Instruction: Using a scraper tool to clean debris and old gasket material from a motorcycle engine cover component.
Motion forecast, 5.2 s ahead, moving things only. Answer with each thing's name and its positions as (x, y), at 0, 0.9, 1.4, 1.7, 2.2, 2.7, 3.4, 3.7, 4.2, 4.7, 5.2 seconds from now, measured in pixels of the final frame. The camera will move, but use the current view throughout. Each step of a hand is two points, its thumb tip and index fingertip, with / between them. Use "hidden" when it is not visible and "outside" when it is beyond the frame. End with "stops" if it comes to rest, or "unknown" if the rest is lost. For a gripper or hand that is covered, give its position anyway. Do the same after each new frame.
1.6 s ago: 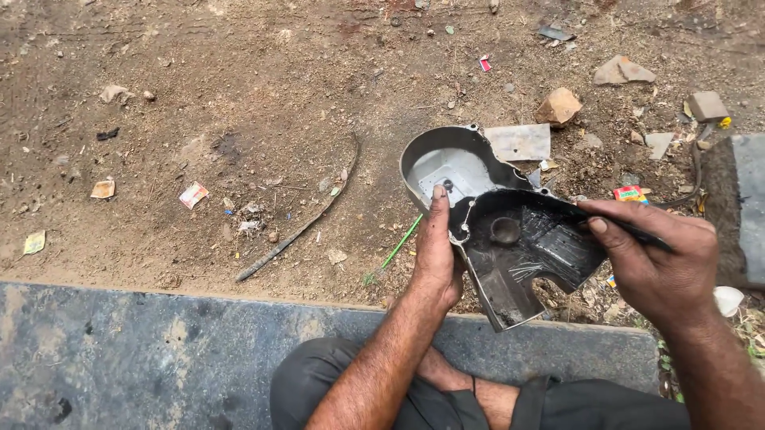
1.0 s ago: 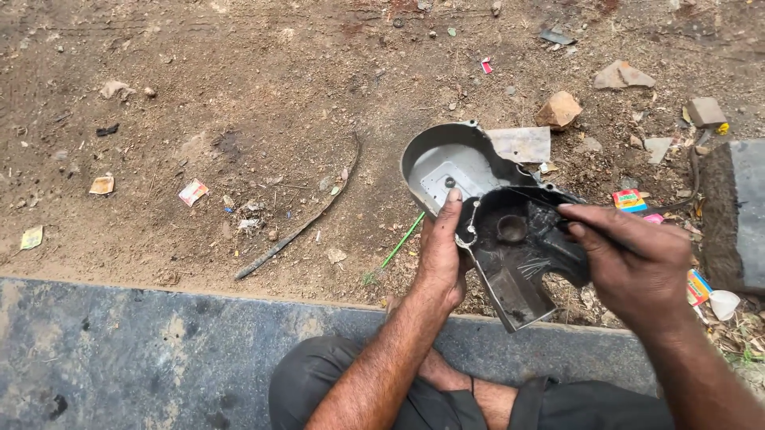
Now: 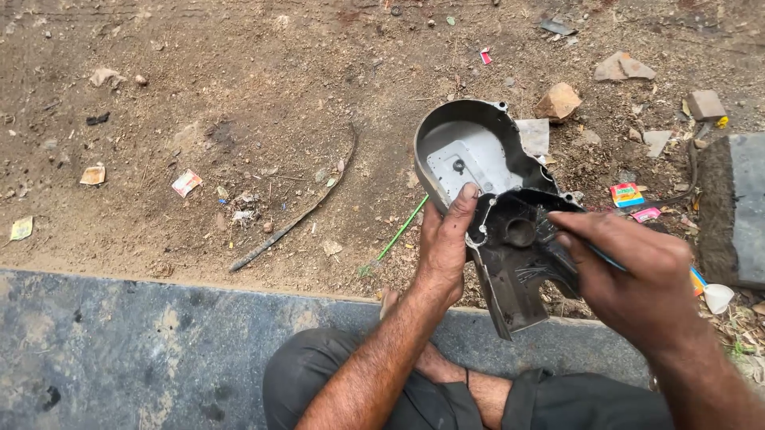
grey metal engine cover: (497, 205) (504, 209) (502, 213) (508, 218) (509, 219) (507, 216) (507, 216) (511, 219) (514, 223) (509, 221) (500, 216)
blue hacksaw blade scraper: (580, 239) (564, 243) (554, 253) (627, 207) (586, 220) (567, 235) (547, 246) (567, 245) (557, 256) (545, 262) (658, 231)
left hand: (467, 193)/(451, 187) (483, 202)/(459, 190) (484, 203)/(450, 196) (458, 190)/(472, 201) (465, 190)/(476, 202) (468, 195)/(467, 197) (479, 201)/(467, 191) (468, 191)/(484, 196) (479, 197)/(487, 200) (486, 207)/(479, 197) (471, 200)/(458, 195)
right hand: (553, 241)/(548, 217) (556, 226)/(555, 212) (548, 227)/(550, 217) (628, 198)/(627, 192) (576, 225)/(574, 206) (557, 242)/(548, 222) (544, 251)/(541, 229) (564, 259)/(558, 235) (551, 265)/(543, 240) (540, 268)/(531, 243) (638, 230)/(630, 212)

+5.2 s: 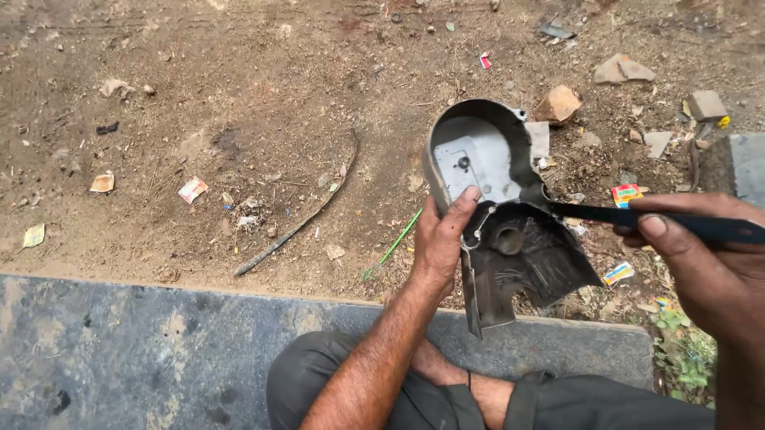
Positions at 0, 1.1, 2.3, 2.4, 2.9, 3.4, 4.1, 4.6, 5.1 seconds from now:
grey metal engine cover: (500, 210) (483, 195) (471, 165) (459, 155) (538, 236) (580, 245) (409, 177) (400, 172) (435, 157)
blue hacksaw blade scraper: (657, 221) (586, 227) (598, 240) (679, 266) (620, 208) (582, 171) (568, 206) hidden hidden
left hand: (470, 195)/(457, 191) (463, 195)/(435, 179) (459, 200)/(426, 156) (457, 188)/(417, 154) (526, 235)/(473, 191) (550, 301)/(534, 251) (398, 192)/(353, 157) (354, 178)/(358, 162) (385, 156)/(375, 139)
right hand: (637, 220)/(629, 202) (566, 219)/(566, 204) (590, 243)/(589, 220) (628, 233)/(629, 216) (565, 228)/(561, 200) (623, 173)/(622, 136) (559, 234)/(555, 216) (523, 264)/(513, 241) (519, 240)/(501, 230)

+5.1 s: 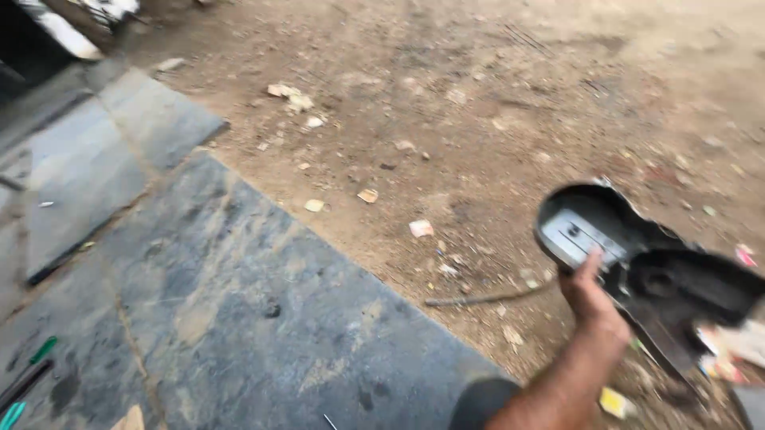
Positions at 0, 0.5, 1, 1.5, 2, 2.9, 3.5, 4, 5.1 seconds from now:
grey metal engine cover: (639, 272) (627, 253) (630, 256) (650, 252) (660, 252) (656, 235) (625, 221) (602, 222) (633, 239)
blue hacksaw blade scraper: hidden hidden outside (764, 371) (745, 371) outside (673, 333) outside outside
left hand: (593, 250)/(584, 236) (581, 241)/(579, 233) (601, 249)/(585, 232) (647, 274)/(608, 233) (659, 282)/(610, 235) (666, 285)/(608, 231) (633, 262)/(603, 224) (610, 248)/(565, 217) (618, 249)/(588, 215)
right hand: outside/(653, 405) outside outside outside outside outside (664, 341)/(686, 328) outside outside

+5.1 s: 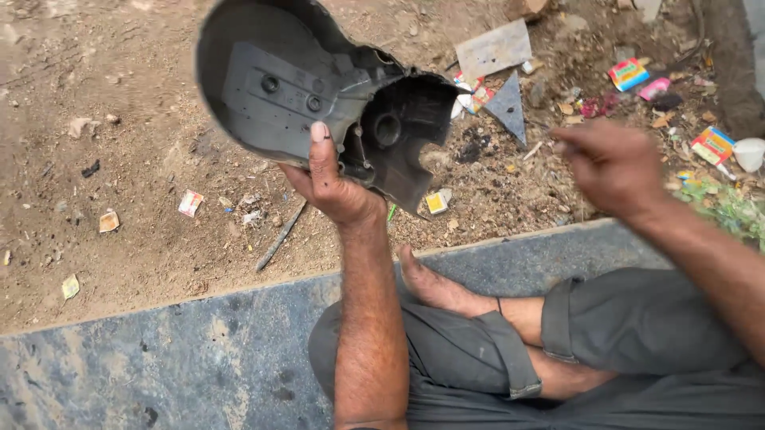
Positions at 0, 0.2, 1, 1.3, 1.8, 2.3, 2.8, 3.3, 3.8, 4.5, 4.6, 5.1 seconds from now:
grey metal engine cover: (332, 105) (365, 114) (399, 125) (410, 136) (425, 142) (435, 144) (435, 142) (427, 143) (425, 143) (404, 143) (407, 144) (420, 146)
blue hacksaw blade scraper: (559, 147) (597, 135) (541, 157) (537, 136) (504, 134) (495, 130) (487, 149) (489, 159) (548, 112) (566, 109) (569, 109) (578, 107)
left hand: (321, 137)/(280, 112) (334, 137)/(313, 112) (354, 125)/(364, 115) (367, 118)/(360, 120) (368, 121)/(369, 135) (389, 120)/(382, 137) (423, 120)/(388, 119) (432, 123)/(381, 116) (421, 119)/(377, 123) (390, 104)/(343, 120) (388, 104)/(345, 122) (394, 112)/(354, 126)
right hand: (562, 152)/(550, 136) (611, 124)/(605, 123) (559, 173)/(551, 144) (578, 153)/(556, 129) (553, 158)/(518, 137) (549, 151)/(505, 133) (551, 152)/(494, 153) (551, 175)/(500, 163) (577, 137)/(557, 106) (548, 197)/(537, 187) (558, 187)/(543, 177) (606, 121)/(597, 90)

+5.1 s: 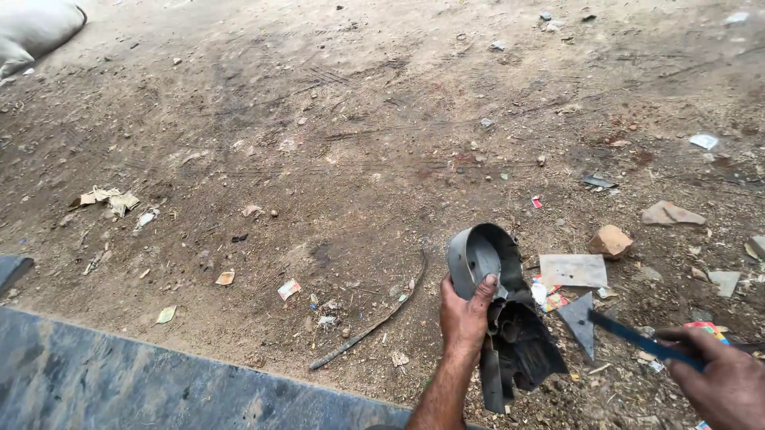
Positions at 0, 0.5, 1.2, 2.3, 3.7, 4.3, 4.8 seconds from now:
grey metal engine cover: (502, 311) (537, 328) (552, 329) (551, 325) stops
blue hacksaw blade scraper: (646, 342) (664, 342) (626, 347) (635, 348) (666, 343) (655, 347) (678, 345)
left hand: (495, 279)/(452, 273) (531, 291)/(497, 289) (555, 300)/(506, 281) (543, 296)/(499, 287) (515, 301)/(504, 293) (499, 297)/(490, 307) (498, 299)/(488, 296)
right hand: (672, 365)/(665, 334) (693, 330)/(689, 326) (626, 350)/(646, 342) (627, 343)/(649, 351) (671, 334)/(696, 326) (655, 348)/(673, 342) (676, 338)/(701, 333)

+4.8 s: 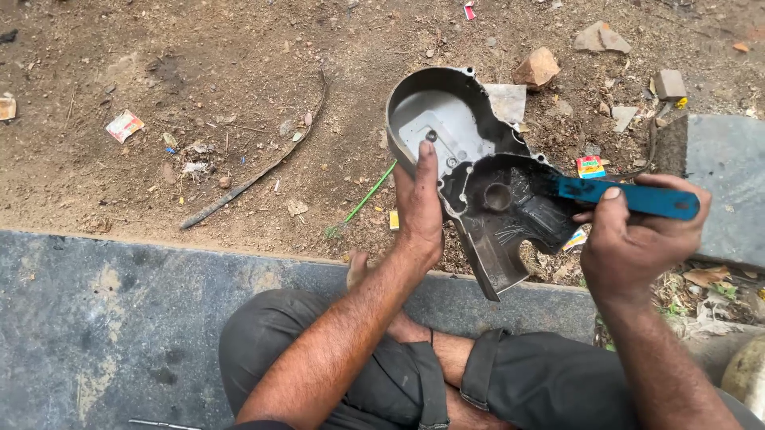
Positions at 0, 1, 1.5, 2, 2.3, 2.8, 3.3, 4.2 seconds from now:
grey metal engine cover: (476, 174) (479, 166) (485, 172) (484, 175) (480, 171) (487, 172) (480, 181) (458, 162)
blue hacksaw blade scraper: (616, 196) (601, 196) (590, 201) (588, 192) (596, 203) (574, 201) (586, 197) (570, 195)
left hand: (426, 150)/(403, 143) (438, 166)/(404, 143) (474, 182)/(431, 141) (481, 181)/(430, 144) (472, 179)/(421, 144) (501, 193)/(436, 139) (461, 176)/(422, 143) (416, 145)/(383, 138)
right hand: (616, 189)/(646, 182) (610, 191)/(632, 180) (582, 195)/(616, 187) (588, 186)/(610, 179) (589, 195)/(620, 191) (575, 195)/(602, 192) (589, 191)/(610, 178) (567, 210)/(559, 185)

